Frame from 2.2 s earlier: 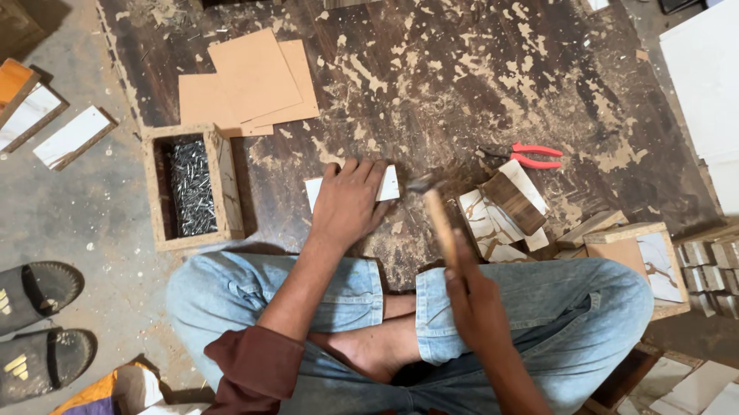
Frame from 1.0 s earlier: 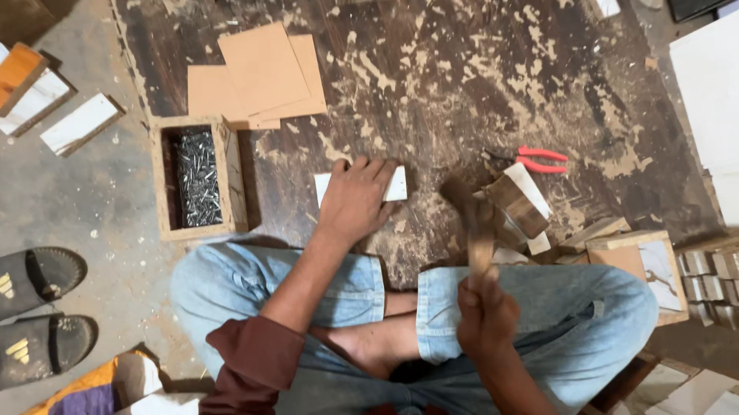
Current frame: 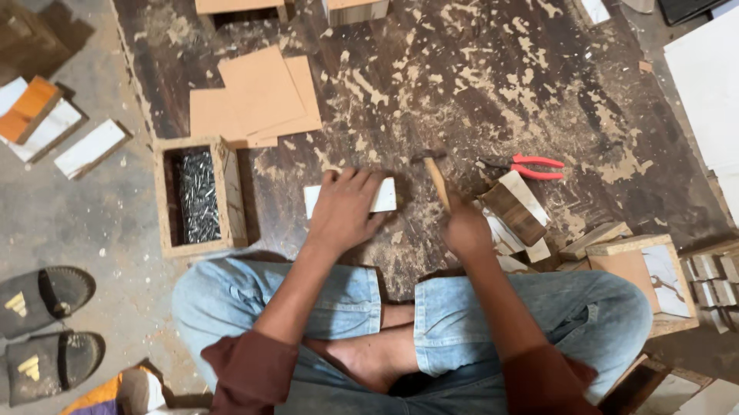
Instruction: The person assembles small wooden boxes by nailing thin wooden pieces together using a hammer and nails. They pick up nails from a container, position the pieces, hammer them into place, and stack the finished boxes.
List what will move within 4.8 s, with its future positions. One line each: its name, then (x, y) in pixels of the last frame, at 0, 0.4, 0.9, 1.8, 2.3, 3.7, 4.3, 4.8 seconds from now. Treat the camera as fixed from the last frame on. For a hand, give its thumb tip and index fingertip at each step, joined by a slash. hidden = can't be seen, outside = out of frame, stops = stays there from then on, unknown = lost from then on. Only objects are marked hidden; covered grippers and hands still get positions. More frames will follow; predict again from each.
wooden-handled hammer: (438, 182) (419, 178) (419, 178) (419, 178) (419, 178) (453, 180) (376, 229) (379, 230)
small wooden box with white sides and tan panel: (351, 198) (372, 179) (365, 192) (371, 192) (375, 190) (368, 192) stops
left hand: (383, 216)/(380, 172) (333, 216)/(312, 165) (204, 207)/(202, 199) (328, 208)/(332, 197) (336, 200)/(340, 191) (334, 205)/(326, 182) stops
right hand: (444, 216)/(453, 175) (401, 193)/(413, 152) (340, 216)/(333, 175) (342, 219)/(335, 175) (348, 217)/(339, 174) (450, 228)/(447, 212) (393, 290)/(390, 250) (397, 287)/(395, 249)

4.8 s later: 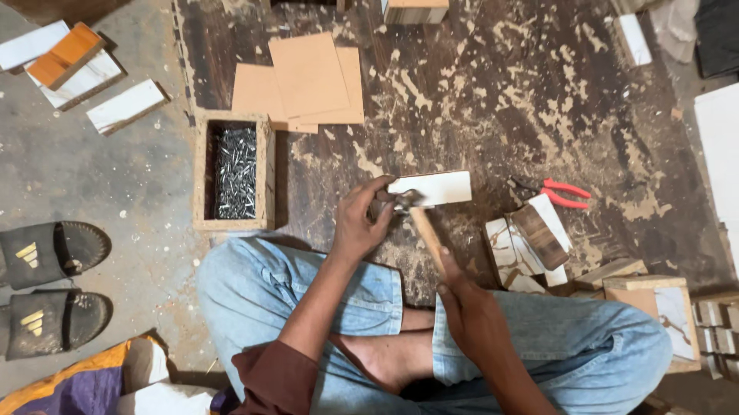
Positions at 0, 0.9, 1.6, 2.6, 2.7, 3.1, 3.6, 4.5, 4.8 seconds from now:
wooden-handled hammer: (426, 233) (396, 154) (400, 152) (402, 156) (402, 155) (458, 213) (473, 247) (431, 235) (429, 236)
small wooden box with white sides and tan panel: (428, 190) (413, 189) (424, 184) (429, 184) stops
left hand: (393, 205)/(389, 178) (390, 211)/(367, 166) (397, 210)/(381, 165) (400, 205)/(391, 166) (399, 206)/(390, 167) (395, 203)/(393, 164) (393, 206)/(393, 168) (399, 202)/(396, 164) (401, 202)/(399, 165)
right hand: (445, 292)/(447, 254) (403, 213)/(417, 191) (410, 206)/(418, 181) (411, 206)/(419, 181) (412, 206)/(420, 178) (457, 253)/(459, 232) (465, 293)/(470, 268) (441, 287)/(449, 259) (440, 286)/(445, 268)

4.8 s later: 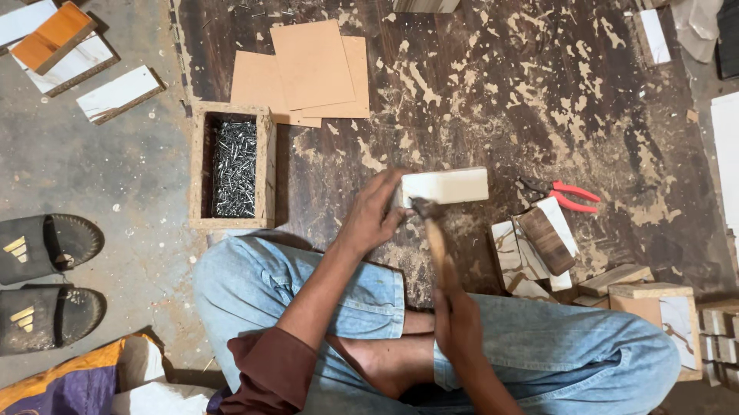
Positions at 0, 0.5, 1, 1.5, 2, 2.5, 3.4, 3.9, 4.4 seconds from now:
wooden-handled hammer: (435, 242) (491, 255) (440, 234) (471, 254) (443, 226) (484, 250) (463, 229) (476, 198) (444, 164)
right hand: (447, 297)/(453, 278) (466, 290)/(484, 262) (452, 288)/(462, 256) (458, 291)/(477, 258) (455, 290)/(465, 258) (467, 292)/(485, 258) (465, 292)/(477, 254) (460, 248)/(483, 248) (434, 211)/(449, 197)

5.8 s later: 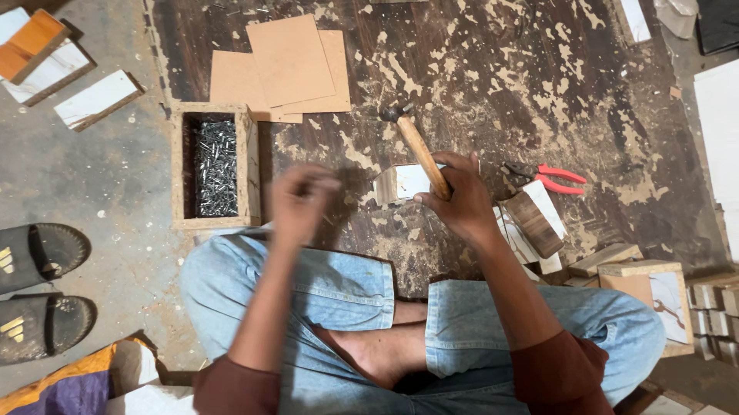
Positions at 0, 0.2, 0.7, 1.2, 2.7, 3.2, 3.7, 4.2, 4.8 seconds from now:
wooden-handled hammer: (418, 150) (419, 148) (420, 149) (422, 150) (451, 223) (447, 213) (454, 160) (418, 152) (417, 154)
left hand: (327, 179)/(332, 175) (391, 191)/(399, 176) (401, 179)/(405, 172) (403, 182)/(415, 171) (399, 186)/(394, 160) (400, 185)/(397, 162) (398, 186)/(394, 163) (396, 200)/(387, 156) (397, 199)/(397, 158)
right hand: (414, 200)/(438, 196) (415, 199)/(432, 186) (419, 198)/(431, 181) (419, 199)/(434, 185) (448, 265)/(461, 224) (450, 258)/(462, 219) (427, 200)/(448, 170) (415, 197)/(424, 167) (417, 200)/(427, 173)

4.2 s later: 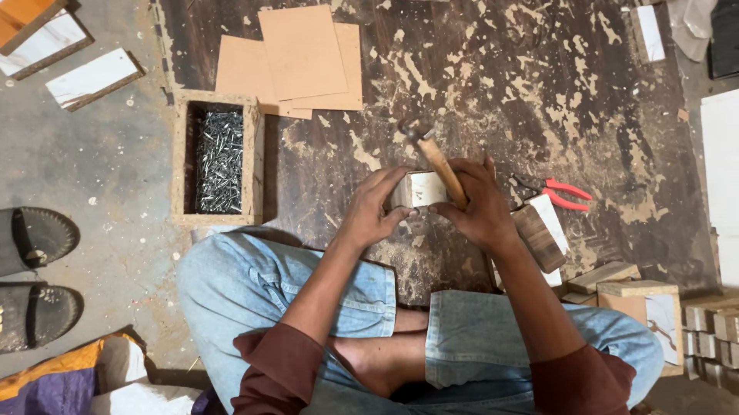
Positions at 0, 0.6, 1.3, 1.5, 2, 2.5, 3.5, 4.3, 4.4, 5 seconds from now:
wooden-handled hammer: (439, 164) (437, 166) (488, 243) (450, 239) (512, 277) (453, 223) (519, 229) (529, 228) (525, 229) (514, 236)
small wooden box with white sides and tan panel: (441, 188) (444, 189) (452, 189) (452, 188) (454, 189) (455, 189) (446, 185) (407, 153) stops
left hand: (410, 211)/(406, 166) (412, 210)/(416, 168) (418, 208)/(421, 166) (418, 208)/(420, 167) (419, 209)/(422, 167) (416, 210)/(424, 166) (412, 213)/(408, 168) (333, 153)/(328, 133) (251, 147)/(249, 139) (233, 170)/(231, 165)
right hand: (432, 210)/(443, 180) (434, 213)/(446, 185) (476, 292)/(477, 255) (457, 292)/(462, 271) (482, 288)/(487, 267) (463, 278)/(473, 253) (512, 269)/(503, 256) (534, 253)/(521, 240) (527, 256)/(515, 243) (514, 263)/(504, 246)

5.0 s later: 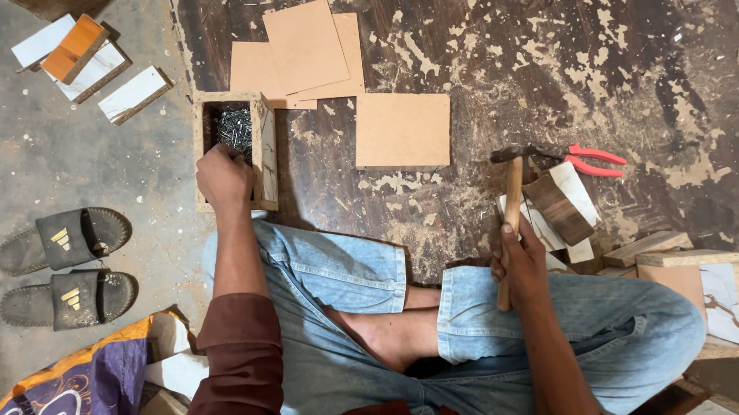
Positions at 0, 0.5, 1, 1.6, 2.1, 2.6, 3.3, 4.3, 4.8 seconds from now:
wooden-handled hammer: (513, 202) (499, 166) (501, 159) stops
small wooden box with white sides and tan panel: (402, 130) (402, 130) (411, 124) (423, 136) (422, 136) (419, 133) stops
left hand: (238, 158)/(235, 154) (225, 156)/(223, 138) (378, 158)/(365, 135) (385, 150)/(379, 153) (388, 153)/(381, 153) (385, 152)/(376, 151) (385, 147)/(380, 143) (388, 148)/(385, 145) (387, 150)/(376, 148)
right hand: (506, 226)/(499, 211) (497, 196)/(516, 164) (447, 166)/(462, 136) (412, 166)/(410, 154) (413, 164)/(411, 146) (408, 163)/(408, 148) (424, 171)/(411, 160) (424, 151)/(419, 138) (428, 160)/(429, 160)

